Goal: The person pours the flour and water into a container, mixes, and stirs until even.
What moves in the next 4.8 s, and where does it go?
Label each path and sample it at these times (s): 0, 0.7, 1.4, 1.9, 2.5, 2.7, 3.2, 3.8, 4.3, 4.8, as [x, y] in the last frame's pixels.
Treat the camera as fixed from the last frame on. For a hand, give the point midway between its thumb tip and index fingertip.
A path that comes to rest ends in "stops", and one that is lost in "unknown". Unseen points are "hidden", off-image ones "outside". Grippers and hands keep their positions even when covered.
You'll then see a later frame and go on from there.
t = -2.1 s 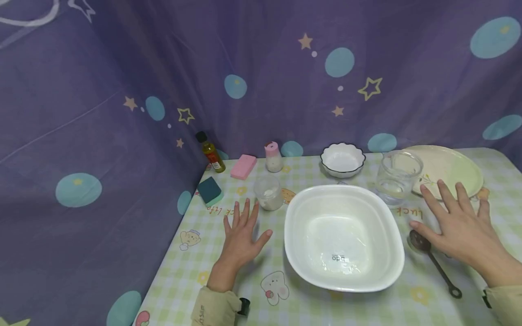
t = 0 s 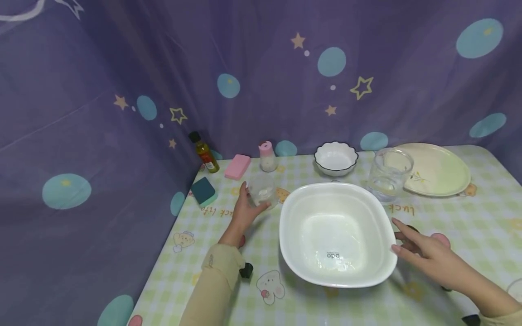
small clear plastic cup of flour: [263, 190] [263, 190] [264, 190] [259, 186] [266, 184] [273, 185] [294, 191] [310, 198] [318, 201] [319, 206]
left hand: [251, 191] [253, 189] [257, 188] [253, 187] [260, 185] [267, 185] [285, 191] [299, 196] [307, 199] [311, 202]

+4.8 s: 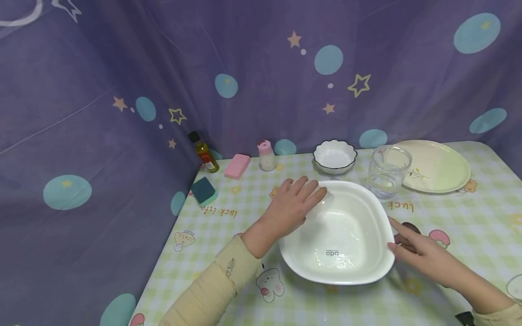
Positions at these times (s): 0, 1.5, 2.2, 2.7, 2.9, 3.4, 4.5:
small clear plastic cup of flour: [316, 204] [321, 213] [321, 214] [321, 214] [321, 216] stops
left hand: [308, 200] [320, 205] [318, 205] [318, 206] [319, 206] [318, 208] [319, 212]

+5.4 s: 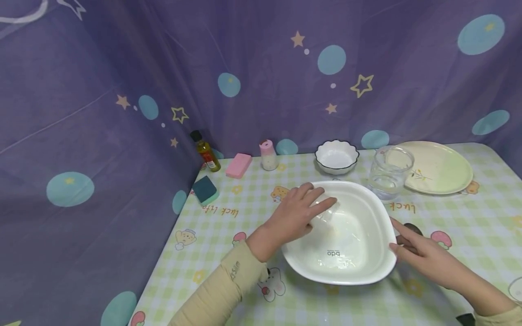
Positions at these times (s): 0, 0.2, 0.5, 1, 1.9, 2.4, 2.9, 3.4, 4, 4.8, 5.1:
small clear plastic cup of flour: [322, 214] [322, 211] [321, 207] [318, 204] [327, 213] [326, 213] [327, 218] [326, 211] [307, 193] [260, 171] [256, 176]
left hand: [317, 211] [316, 210] [315, 207] [308, 203] [318, 204] [315, 210] [320, 211] [315, 210] [298, 192] [253, 170] [249, 176]

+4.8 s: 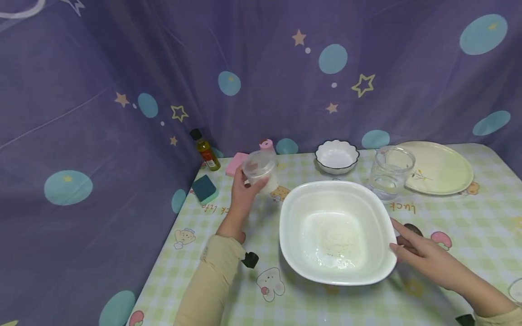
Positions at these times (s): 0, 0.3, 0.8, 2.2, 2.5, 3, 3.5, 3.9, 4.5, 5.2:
small clear plastic cup of flour: [260, 170] [256, 176] [261, 191] stops
left hand: [253, 169] [249, 175] [253, 188] [276, 222] [281, 229] stops
right hand: [382, 229] [383, 229] [383, 229] [403, 187] [400, 175] [389, 173] [384, 171] [383, 171] [388, 165] [390, 173]

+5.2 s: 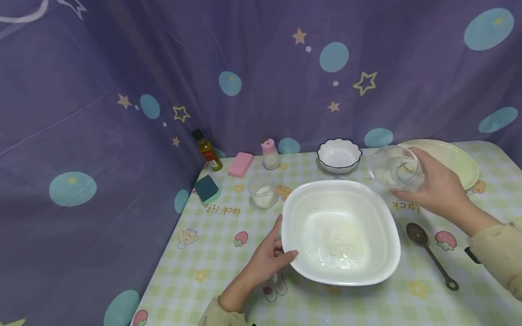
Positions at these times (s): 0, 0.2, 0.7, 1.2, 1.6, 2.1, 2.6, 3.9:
clear glass of water: [396, 169] [393, 175] [385, 185] [380, 190] [378, 191] [373, 192] [372, 191] hidden
right hand: [392, 172] [389, 177] [385, 186] [382, 190] [380, 189] [376, 190] [375, 190] unknown

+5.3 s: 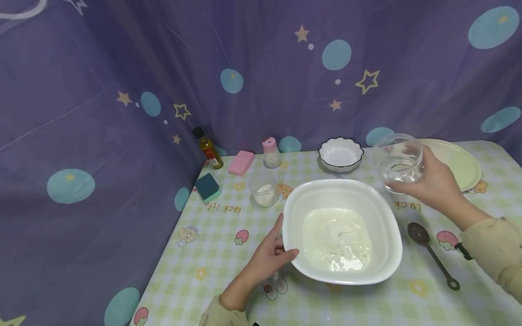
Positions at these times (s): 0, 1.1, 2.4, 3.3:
right hand: [391, 165] [388, 169] [412, 182] [432, 243]

